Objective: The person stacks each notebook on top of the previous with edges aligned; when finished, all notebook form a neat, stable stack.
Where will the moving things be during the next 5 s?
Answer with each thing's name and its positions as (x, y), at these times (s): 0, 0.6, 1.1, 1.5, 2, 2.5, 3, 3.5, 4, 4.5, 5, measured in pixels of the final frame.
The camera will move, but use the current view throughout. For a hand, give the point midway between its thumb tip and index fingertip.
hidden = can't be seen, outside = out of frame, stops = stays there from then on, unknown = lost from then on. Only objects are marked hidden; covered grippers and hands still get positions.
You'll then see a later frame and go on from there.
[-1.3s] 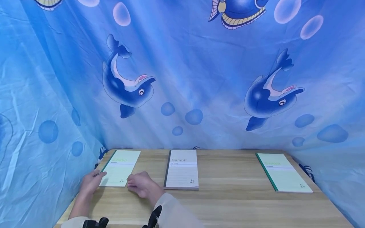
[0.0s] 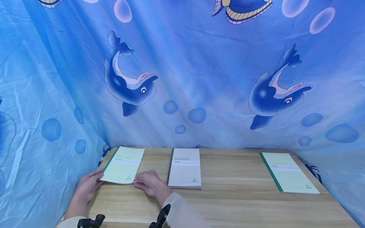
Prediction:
light green notebook with green spine: (123, 165) (123, 158) (131, 152) (152, 149) (177, 156) (183, 164) (184, 165) stops
left hand: (96, 171) (98, 165) (106, 163) (129, 158) (156, 167) (164, 174) (165, 176) (166, 179) stops
right hand: (130, 179) (129, 175) (139, 168) (162, 165) (189, 170) (196, 176) (197, 179) (196, 182) stops

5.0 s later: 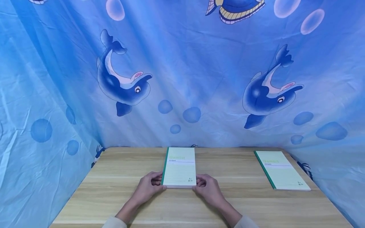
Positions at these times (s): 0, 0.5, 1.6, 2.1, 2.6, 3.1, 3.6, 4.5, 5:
light green notebook with green spine: (281, 170) (281, 170) (281, 170) (281, 170) (279, 170) (277, 171) (274, 171) (247, 160) (213, 158)
left hand: (161, 182) (161, 173) (256, 169) (261, 174) (261, 176) (265, 178) (263, 179) (227, 171) (193, 170)
right hand: (191, 184) (200, 180) (302, 171) (303, 180) unknown

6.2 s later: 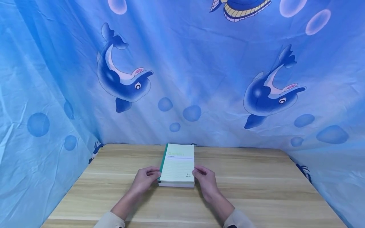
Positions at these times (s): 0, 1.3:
right hand: (190, 170) (188, 178)

